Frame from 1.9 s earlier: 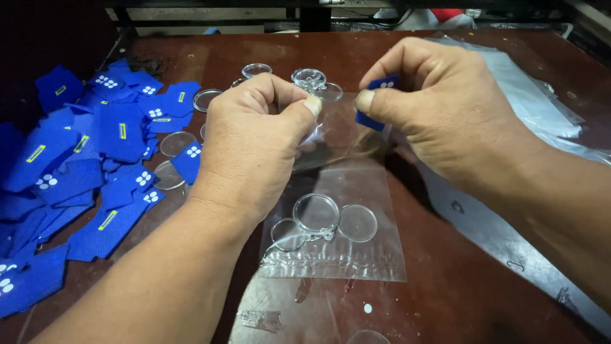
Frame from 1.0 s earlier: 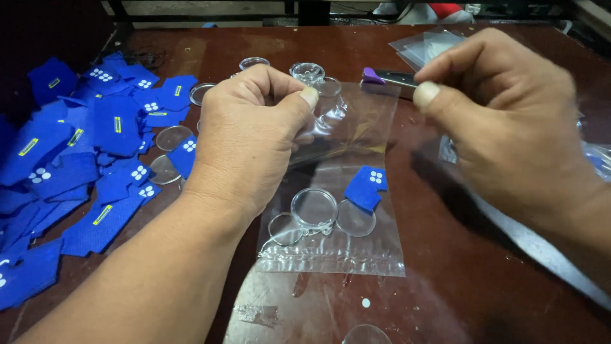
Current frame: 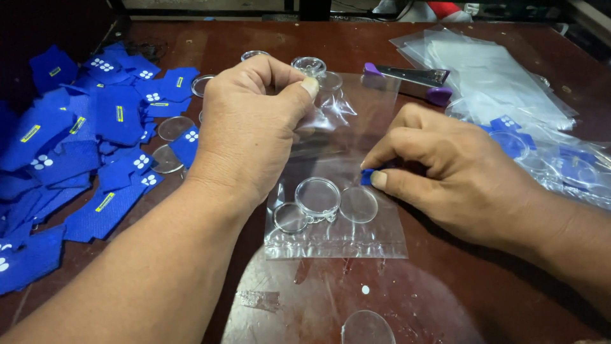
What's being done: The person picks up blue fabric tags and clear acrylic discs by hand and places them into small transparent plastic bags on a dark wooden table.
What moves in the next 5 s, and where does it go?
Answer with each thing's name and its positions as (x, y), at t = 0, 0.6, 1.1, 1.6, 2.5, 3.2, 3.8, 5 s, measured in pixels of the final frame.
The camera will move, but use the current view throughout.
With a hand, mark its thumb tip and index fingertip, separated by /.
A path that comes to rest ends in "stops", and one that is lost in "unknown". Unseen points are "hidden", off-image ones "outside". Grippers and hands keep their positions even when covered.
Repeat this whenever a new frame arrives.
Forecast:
small blue fabric tag with four white dots: (368, 177) (381, 152) (410, 86) (373, 22) (355, 64) (351, 66) (345, 183) (362, 156)
right hand: (375, 178)/(365, 175) (386, 165)/(375, 144) (425, 92)/(400, 86) (385, 36)/(383, 44) (369, 62)/(371, 67) (363, 64)/(369, 70) (414, 53)/(404, 62) (380, 163)/(382, 165)

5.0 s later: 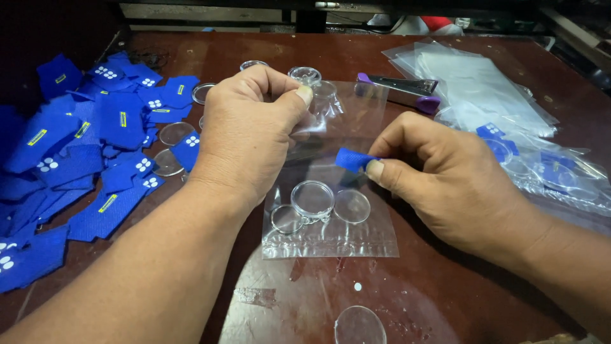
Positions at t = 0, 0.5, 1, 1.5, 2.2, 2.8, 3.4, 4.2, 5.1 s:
small blue fabric tag with four white dots: (355, 161) (364, 160) (366, 166) (405, 36) (363, 60) (353, 83) (354, 80) (341, 122) (365, 96)
right hand: (372, 167)/(374, 169) (373, 163)/(356, 140) (380, 164)/(367, 143) (415, 46)/(428, 41) (376, 58)/(383, 64) (364, 81)/(369, 82) (363, 83)/(370, 86) (364, 99)/(355, 96) (373, 101)/(374, 112)

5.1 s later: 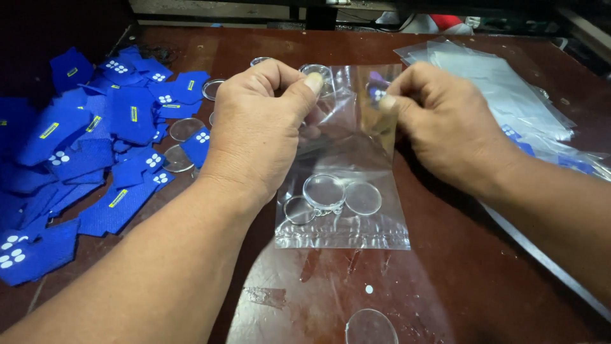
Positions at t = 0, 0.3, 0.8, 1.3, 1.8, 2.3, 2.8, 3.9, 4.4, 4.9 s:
small blue fabric tag with four white dots: (378, 95) (392, 68) (369, 60) (369, 71) (373, 51) (365, 74) (377, 183) (404, 43) (403, 36) (378, 50)
left hand: (318, 79)/(313, 105) (322, 76)/(315, 105) (323, 79)/(316, 110) (328, 88)/(318, 109) (327, 89)/(315, 110) (327, 87)/(318, 106) (322, 83)/(317, 99) (325, 88)/(319, 102) (325, 88)/(320, 101) (325, 95)/(321, 103)
right hand: (387, 99)/(387, 111) (387, 74)/(395, 50) (380, 51)/(394, 62) (378, 58)/(392, 73) (380, 31)/(392, 39) (379, 45)/(380, 58) (391, 70)/(384, 66) (380, 60)/(403, 63) (406, 31)/(412, 45) (370, 53)/(383, 57)

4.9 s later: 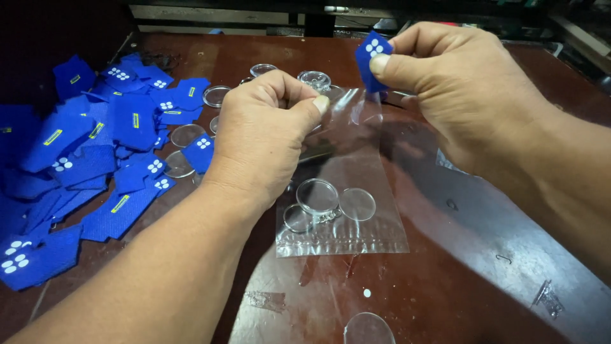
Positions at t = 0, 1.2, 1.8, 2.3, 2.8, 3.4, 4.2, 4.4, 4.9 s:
small blue fabric tag with four white dots: (373, 61) (364, 74) (368, 61) (365, 85) (369, 80) (363, 182) (394, 131) (395, 63) (365, 58)
right hand: (366, 63)/(379, 67) (360, 72)/(370, 83) (379, 58)/(384, 68) (370, 86)/(377, 88) (376, 77)/(384, 78) (407, 62)/(387, 78) (390, 142)/(399, 125) (396, 77)/(413, 53) (372, 67)/(378, 53)

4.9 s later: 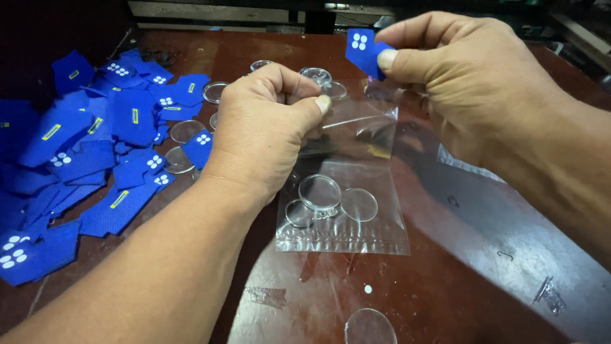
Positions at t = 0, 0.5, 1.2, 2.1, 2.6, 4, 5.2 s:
small blue fabric tag with four white dots: (367, 53) (358, 74) (362, 85) (335, 184) (326, 187) (372, 61) (347, 93)
left hand: (326, 101)/(317, 103) (326, 102)/(319, 101) (323, 94)/(316, 100) (316, 84)/(314, 93) (312, 89)/(309, 96) (316, 89)/(313, 101) (322, 94)/(311, 98)
right hand: (373, 63)/(379, 48) (368, 73)/(383, 72) (370, 81)/(379, 110) (374, 83)/(370, 81) (342, 177)/(338, 171) (383, 57)/(383, 72) (362, 95)/(356, 106)

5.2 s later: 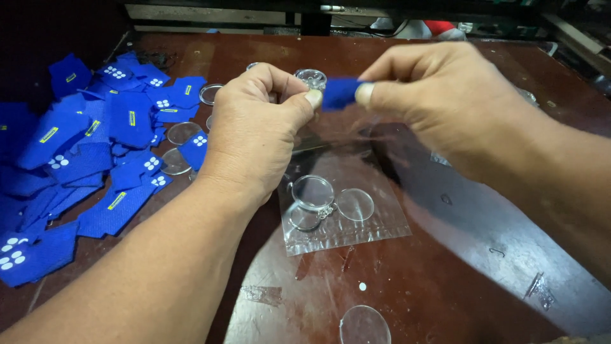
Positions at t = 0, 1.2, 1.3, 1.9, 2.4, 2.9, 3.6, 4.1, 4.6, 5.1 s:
small blue fabric tag with four white dots: (342, 94) (362, 73) (364, 71) (366, 112) (380, 92) (371, 96) (379, 86) (381, 97) (371, 107) (371, 101)
clear plastic bag containing acrylic discs: (338, 167) (338, 166) (338, 166) (340, 162) (342, 149) (336, 151) (343, 135) (342, 136) (340, 137) (343, 133)
left hand: (318, 95)/(307, 99) (318, 90)/(310, 97) (318, 91)/(309, 98) (315, 86)/(310, 93) (325, 74)/(312, 89) (313, 81)/(304, 96) (323, 81)/(311, 96) (321, 93)/(320, 102) (317, 75)/(315, 101) (312, 73)/(316, 100)
right hand: (356, 96)/(350, 107) (376, 74)/(386, 87) (370, 78)/(375, 88) (367, 90)/(356, 77) (379, 56)/(375, 61) (394, 57)/(384, 24) (394, 55)/(410, 76) (390, 70)/(383, 89) (381, 84)/(366, 93) (368, 127)/(362, 129)

